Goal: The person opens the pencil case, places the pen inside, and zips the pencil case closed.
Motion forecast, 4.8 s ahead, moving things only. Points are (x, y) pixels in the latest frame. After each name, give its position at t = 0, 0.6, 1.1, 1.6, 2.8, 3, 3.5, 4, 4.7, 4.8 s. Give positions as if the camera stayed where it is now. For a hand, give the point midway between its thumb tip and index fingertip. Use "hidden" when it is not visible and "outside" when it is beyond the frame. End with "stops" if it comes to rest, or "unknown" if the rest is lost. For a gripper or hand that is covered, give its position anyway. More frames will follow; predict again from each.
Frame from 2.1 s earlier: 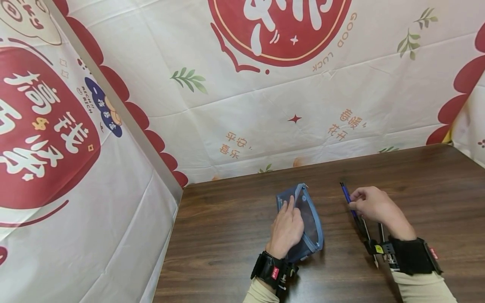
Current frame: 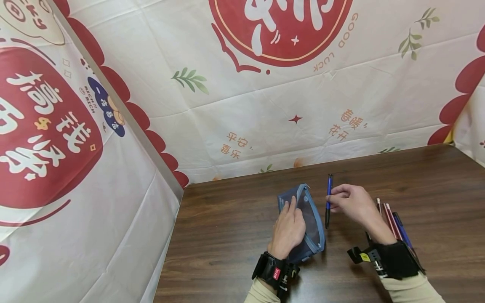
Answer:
blue and black pen: (328, 201) (319, 206) (315, 211) (312, 214) hidden hidden hidden hidden hidden hidden
right hand: (337, 195) (326, 201) (322, 205) (319, 208) (318, 211) (318, 213) (320, 214) (326, 212) (339, 209) (341, 208)

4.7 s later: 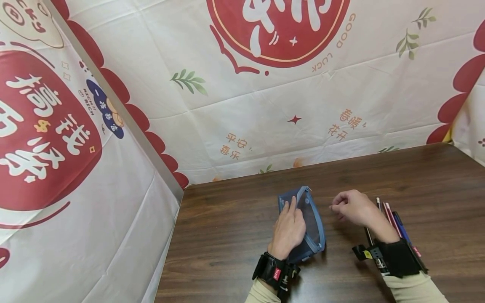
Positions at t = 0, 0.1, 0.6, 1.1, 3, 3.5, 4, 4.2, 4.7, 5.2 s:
black pencil with white eraser: (368, 235) (368, 235) (368, 235) (368, 235) hidden hidden (368, 230) (366, 227) (364, 219) (362, 213)
right hand: (339, 209) (341, 208) (350, 206) (360, 208) unknown

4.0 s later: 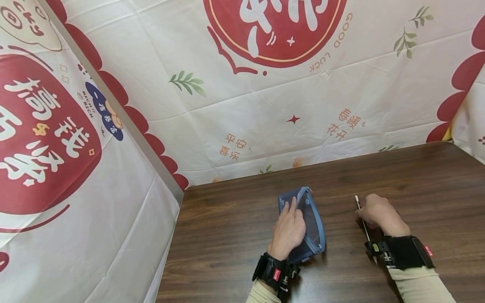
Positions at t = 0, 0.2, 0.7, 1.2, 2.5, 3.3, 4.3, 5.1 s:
black pencil with white eraser: (365, 229) (363, 226) (361, 219) (359, 212) (353, 201) (339, 201) (323, 202) (317, 206)
right hand: (370, 216) (368, 213) (366, 206) (364, 197) (360, 187) (347, 187) (334, 190) (328, 194)

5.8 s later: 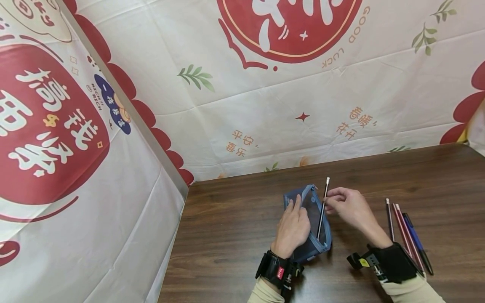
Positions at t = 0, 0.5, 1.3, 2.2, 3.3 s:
black pencil with white eraser: (323, 210) (340, 232) (338, 227) (332, 226) hidden
right hand: (333, 197) (331, 201) (352, 225) (350, 228) (318, 224)

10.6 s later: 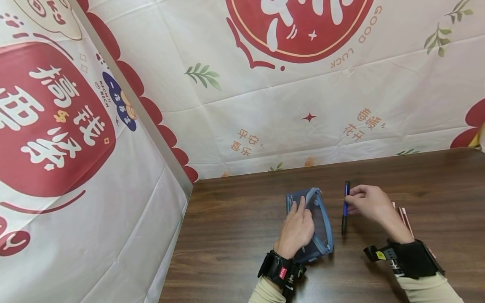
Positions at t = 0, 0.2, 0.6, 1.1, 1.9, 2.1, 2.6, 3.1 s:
blue and black pen: (346, 208) (342, 208) (333, 212) (326, 217) hidden hidden hidden hidden
right hand: (353, 196) (350, 197) (341, 200) (335, 204) (328, 207) (329, 206) (339, 202) (347, 201)

